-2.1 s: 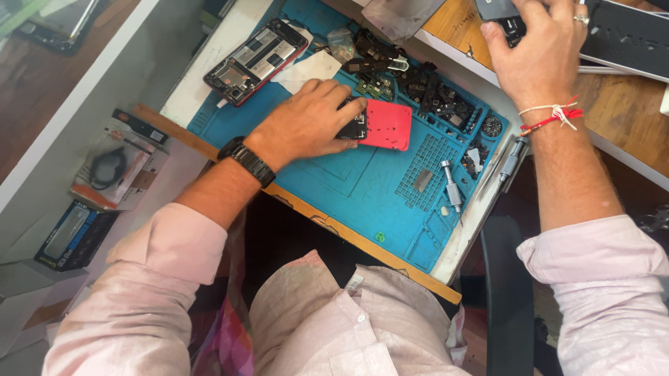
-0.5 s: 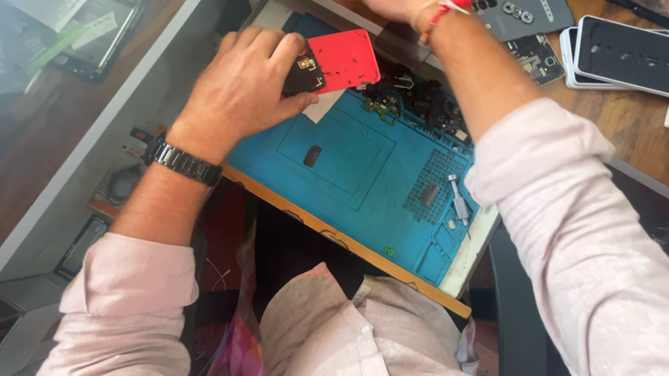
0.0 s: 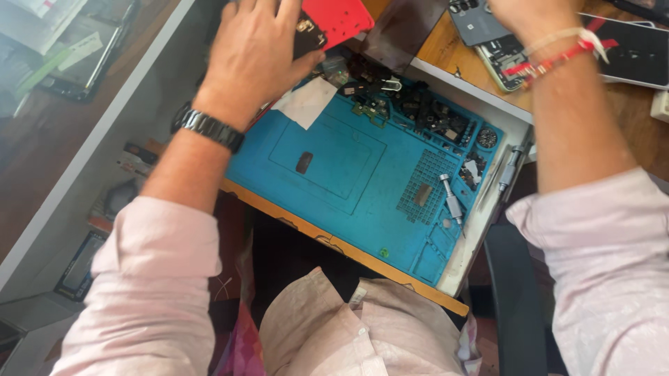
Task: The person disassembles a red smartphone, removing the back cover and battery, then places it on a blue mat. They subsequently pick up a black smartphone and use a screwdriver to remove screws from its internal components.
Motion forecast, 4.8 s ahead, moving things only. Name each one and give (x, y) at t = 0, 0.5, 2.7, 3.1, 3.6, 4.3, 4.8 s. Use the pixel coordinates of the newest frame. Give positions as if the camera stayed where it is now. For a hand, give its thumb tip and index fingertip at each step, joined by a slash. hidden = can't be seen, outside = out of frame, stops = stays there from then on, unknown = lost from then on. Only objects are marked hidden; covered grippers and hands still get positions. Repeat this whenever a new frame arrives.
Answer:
red phone back cover with black frame piece: (329, 23) (411, 7) outside outside hidden hidden hidden
dark gray phone back cover: (477, 21) (477, 21) (477, 21) (486, 19) (425, 93) (358, 173) (358, 173)
silver precision screwdriver: (452, 201) (452, 201) (452, 201) (452, 201) (452, 201) (452, 201) (492, 146)
white tray with black foam insert: (625, 52) (605, 36) (606, 75) stops
camera lens ring cluster: (503, 15) (503, 15) (503, 15) (498, 12) (441, 77) (362, 169) (362, 169)
left hand: (314, 56)/outside (412, 17)/outside (290, 136)/(242, 91) (292, 166)/(257, 134) (295, 184)/(269, 159) (295, 208)/(280, 191) (311, 220)/(297, 201)

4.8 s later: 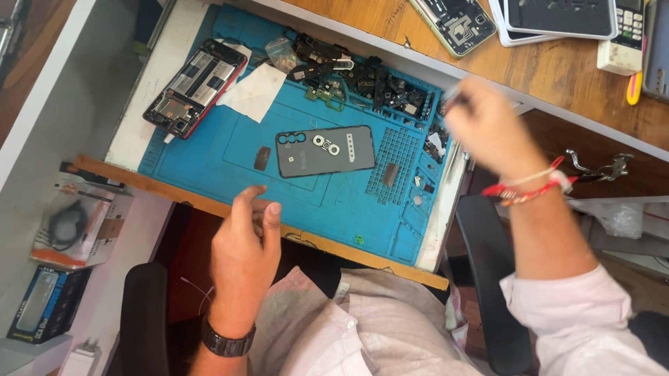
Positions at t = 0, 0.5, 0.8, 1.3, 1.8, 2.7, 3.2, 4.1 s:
opened black smartphone with exposed battery: (454, 18) (447, 28) (374, 188) (340, 246) (341, 242) (331, 222) (331, 220) (328, 216)
silver precision screwdriver: (450, 102) (398, 120) (369, 130) (325, 145) (304, 123) (371, 134) (355, 154) (340, 143)
camera lens ring cluster: (326, 145) (326, 145) (326, 145) (318, 140) (293, 133) stops
left hand: (279, 204)/(262, 187) (287, 211)/(293, 200) (292, 195)/(354, 200) (310, 214)/(353, 203) (304, 211)/(354, 200) (292, 179)/(322, 155) (293, 177)/(323, 154) (283, 167)/(317, 156)
right hand: (449, 109)/(449, 105) (429, 36)/(454, 22) (408, 206)/(375, 158) (324, 150)/(329, 136) (304, 133)/(298, 117) (360, 147)/(397, 110) (360, 162)/(367, 135) (350, 144)/(345, 125)

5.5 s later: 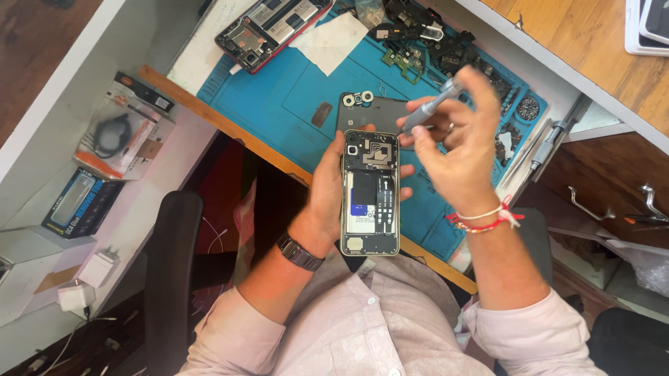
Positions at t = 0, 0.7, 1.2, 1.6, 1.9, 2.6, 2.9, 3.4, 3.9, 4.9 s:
silver precision screwdriver: (429, 108) (447, 102) (404, 170) (414, 177) (419, 180) (444, 133) (433, 138) (427, 149) (426, 150) (428, 158)
right hand: (418, 130)/(456, 80) (434, 112)/(441, 90) (388, 200)/(393, 163) (401, 198)/(396, 180) (429, 175)/(404, 180) (423, 149)/(484, 112) (415, 154)/(471, 114) (422, 163)/(454, 130) (413, 166)/(452, 127) (409, 168)/(440, 137)

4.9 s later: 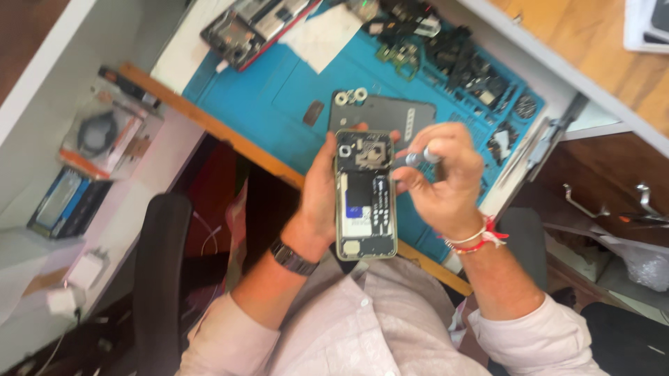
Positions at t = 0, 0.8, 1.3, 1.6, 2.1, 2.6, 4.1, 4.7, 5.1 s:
silver precision screwdriver: (418, 159) (408, 148) (411, 145) (415, 144) (408, 139) (455, 96) (385, 137) (370, 154) (368, 154)
right hand: (400, 169)/(430, 138) (411, 162)/(419, 133) (414, 159)/(430, 125) (408, 162)/(432, 119) (399, 161)/(432, 111) (431, 104)/(440, 98) (367, 159)/(412, 109) (363, 162)/(376, 130) (370, 159)/(378, 131)

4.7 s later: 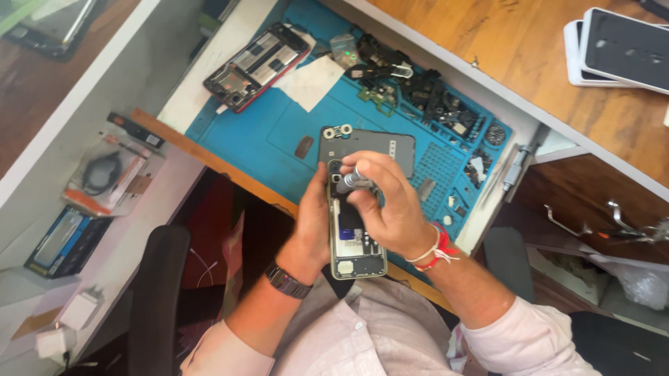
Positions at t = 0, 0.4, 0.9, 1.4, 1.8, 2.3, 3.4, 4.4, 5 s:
silver precision screwdriver: (353, 181) (352, 181) (354, 175) (358, 173) (424, 132) (385, 145) (377, 164) (371, 162) (368, 161)
right hand: (349, 189)/(357, 160) (354, 185)/(360, 161) (353, 191)/(370, 152) (347, 191)/(376, 141) (409, 138)/(412, 128) (377, 165)/(412, 114) (360, 176)/(377, 144) (367, 171)/(375, 143) (375, 169)/(383, 140)

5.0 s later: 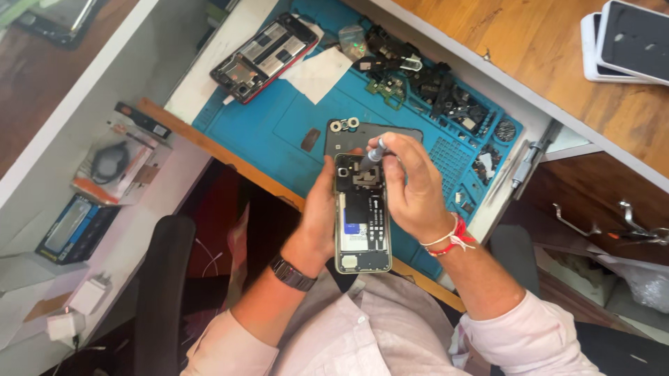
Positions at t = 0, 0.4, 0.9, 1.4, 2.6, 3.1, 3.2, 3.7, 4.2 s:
silver precision screwdriver: (375, 155) (410, 137) (416, 132) (394, 140) (393, 141) (391, 142) (395, 141) (434, 120) (396, 131)
left hand: (329, 156)/(366, 150) (323, 158)/(360, 152) (326, 157)/(366, 151) (330, 157)/(371, 152) (329, 157)/(370, 152) (331, 156)/(374, 152) (330, 156)/(376, 152) (332, 156)/(379, 154) (339, 156)/(387, 158)
right hand: (382, 163)/(391, 133) (397, 150)/(416, 113) (399, 136)/(420, 110) (382, 152)/(421, 110) (393, 151)/(399, 120) (384, 161)/(411, 114) (389, 157)/(422, 107) (419, 120)/(425, 114) (383, 143)/(424, 104)

